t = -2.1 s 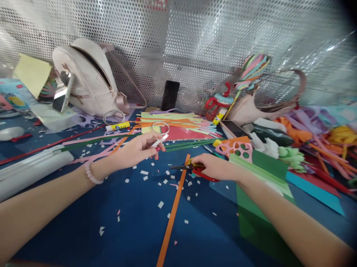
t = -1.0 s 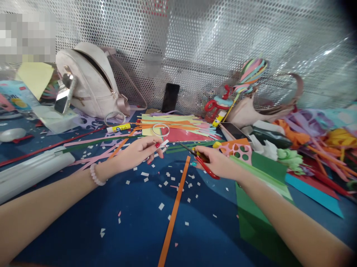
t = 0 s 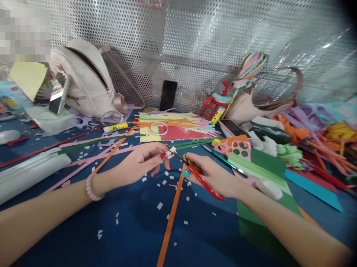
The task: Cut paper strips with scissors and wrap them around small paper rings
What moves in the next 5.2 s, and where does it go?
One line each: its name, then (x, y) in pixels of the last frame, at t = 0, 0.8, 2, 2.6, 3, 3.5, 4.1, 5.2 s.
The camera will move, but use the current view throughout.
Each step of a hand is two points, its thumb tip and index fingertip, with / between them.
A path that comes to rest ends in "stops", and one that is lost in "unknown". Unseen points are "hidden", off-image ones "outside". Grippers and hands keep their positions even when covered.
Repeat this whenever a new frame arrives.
red and yellow scissors: (195, 171) (192, 169) (195, 166) (204, 164) (204, 163) (201, 165) (192, 170) (182, 171)
white tape roll: (166, 154) (165, 155) (160, 144) (166, 156) (171, 164) (168, 162) (154, 144) (150, 144)
left hand: (165, 155)/(169, 155) (166, 154)/(170, 157) (161, 162)/(166, 136) unknown
right hand: (184, 172)/(193, 172) (179, 170)/(196, 172) (180, 166)/(197, 167) (183, 171)/(197, 168) (183, 171)/(196, 169) (178, 171)/(185, 167) (183, 170)/(189, 169) (189, 173)/(185, 168)

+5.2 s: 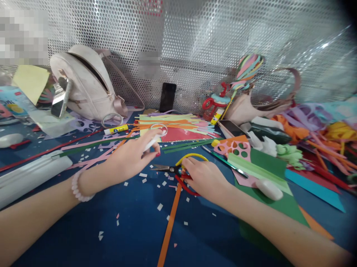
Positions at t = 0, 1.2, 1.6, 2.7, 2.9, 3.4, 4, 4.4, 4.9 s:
red and yellow scissors: (181, 172) (211, 159) stops
white tape roll: (150, 145) (150, 154) (151, 155) (157, 157) (158, 157) (158, 157) (159, 161) stops
orange paper strip: (173, 214) (175, 206) (174, 207) (190, 196) (190, 196) (189, 195) (190, 197) (191, 195) (188, 189)
left hand: (155, 152)/(162, 134) (161, 153)/(160, 135) (163, 153)/(161, 136) (172, 170)/(166, 147) (173, 170)/(166, 147) (172, 170)/(166, 147) (170, 174)/(172, 147) stops
right hand: (189, 174)/(185, 169) outside outside (176, 176)/(175, 179) (175, 175)/(175, 179) (174, 174)/(172, 177) (177, 176)/(175, 176) (178, 174)/(177, 176) (178, 178)/(176, 178)

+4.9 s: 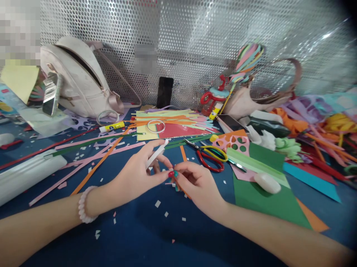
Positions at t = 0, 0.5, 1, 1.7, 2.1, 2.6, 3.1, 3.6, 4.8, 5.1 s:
red and yellow scissors: (208, 154) (208, 154) (208, 154) (208, 154) (205, 153) (207, 141) (198, 164) (197, 164) stops
white tape roll: (155, 158) (157, 163) (164, 173) (164, 169) (155, 154) (153, 152) (155, 155) (156, 160) stops
orange paper strip: (185, 185) (179, 169) (192, 208) (191, 203) (188, 192) (187, 189) (188, 193) (188, 196) stops
left hand: (169, 171)/(166, 144) (169, 175)/(171, 149) (170, 189)/(182, 159) (167, 181)/(175, 169) (162, 163)/(162, 148) (160, 160)/(159, 145) (163, 165)/(164, 151) (165, 169)/(167, 158) (165, 169)/(167, 161) (165, 169)/(167, 163)
right hand: (175, 174)/(172, 175) (184, 163)/(180, 159) (190, 158)/(187, 160) (195, 157)/(191, 157) (210, 152)/(213, 153) (201, 144)/(204, 139) (187, 168)/(189, 157) (187, 167)/(192, 161) (184, 174)/(189, 164) (182, 167)/(194, 163)

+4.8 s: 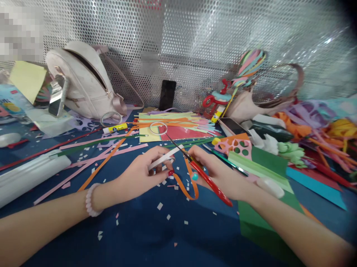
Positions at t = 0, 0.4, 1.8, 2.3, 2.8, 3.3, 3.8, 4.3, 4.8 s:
red and yellow scissors: (201, 171) (200, 169) hidden (203, 183) stops
white tape roll: (161, 162) (161, 162) (137, 135) (136, 134) (135, 133) (135, 133) (131, 134) (163, 160) (166, 170)
orange paper strip: (192, 199) (193, 199) (168, 164) (167, 160) (166, 155) (164, 151) (170, 143) (194, 141) (194, 143)
left hand: (169, 172)/(171, 163) (169, 172)/(171, 165) (143, 132)/(141, 121) (141, 130)/(138, 119) (139, 127)/(135, 117) (138, 127)/(135, 117) (136, 121)/(132, 116) (175, 174)/(171, 148) (176, 185)/(177, 160)
right hand: (187, 177)/(192, 167) (186, 169)/(198, 166) unknown

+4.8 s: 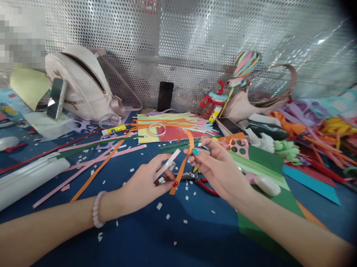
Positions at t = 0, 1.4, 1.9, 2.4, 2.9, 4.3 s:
white tape roll: (165, 170) (157, 161) (157, 161) (157, 163) (156, 161) (41, 147)
orange paper strip: (191, 142) (168, 156) (168, 156) (171, 157) (172, 153) (100, 154)
left hand: (175, 184)/(175, 160) (170, 169)/(162, 151) (170, 170)/(162, 151) (172, 172)/(162, 151) (169, 173)/(161, 150) (68, 136)/(71, 126)
right hand: (195, 150)/(201, 145) (176, 173)/(177, 174) (176, 177)/(179, 176) (178, 176)/(181, 176) (172, 174)/(172, 174) (175, 187)/(167, 190)

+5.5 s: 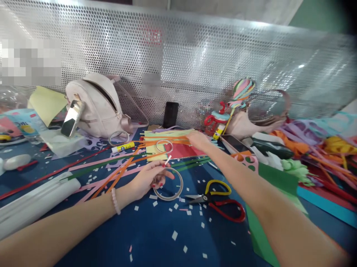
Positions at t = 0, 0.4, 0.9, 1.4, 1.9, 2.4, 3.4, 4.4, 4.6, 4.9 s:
red and yellow scissors: (214, 200) (214, 200) (214, 200) (214, 200) (214, 200) (209, 200) (219, 205) (214, 221) stops
white tape roll: (168, 184) (165, 183) (164, 179) (165, 182) (165, 178) (167, 183) (168, 181) (175, 201) stops
orange paper strip: (172, 139) (183, 137) (230, 121) (179, 166) (180, 174) (197, 180) stops
left hand: (167, 166)/(167, 167) (164, 165)/(165, 166) (164, 163)/(162, 163) (172, 172)/(170, 168) (178, 185)/(173, 172) (177, 193)/(175, 178) (176, 190)/(175, 177) (180, 208)/(186, 200) stops
right hand: (185, 141)/(185, 137) (201, 136)/(200, 138) (246, 112)/(235, 111) (184, 175)/(171, 172) (185, 182)/(174, 173) (225, 205)/(221, 207) (228, 209)/(223, 202) (209, 224)/(202, 207) (210, 224)/(203, 207) (210, 220)/(205, 209)

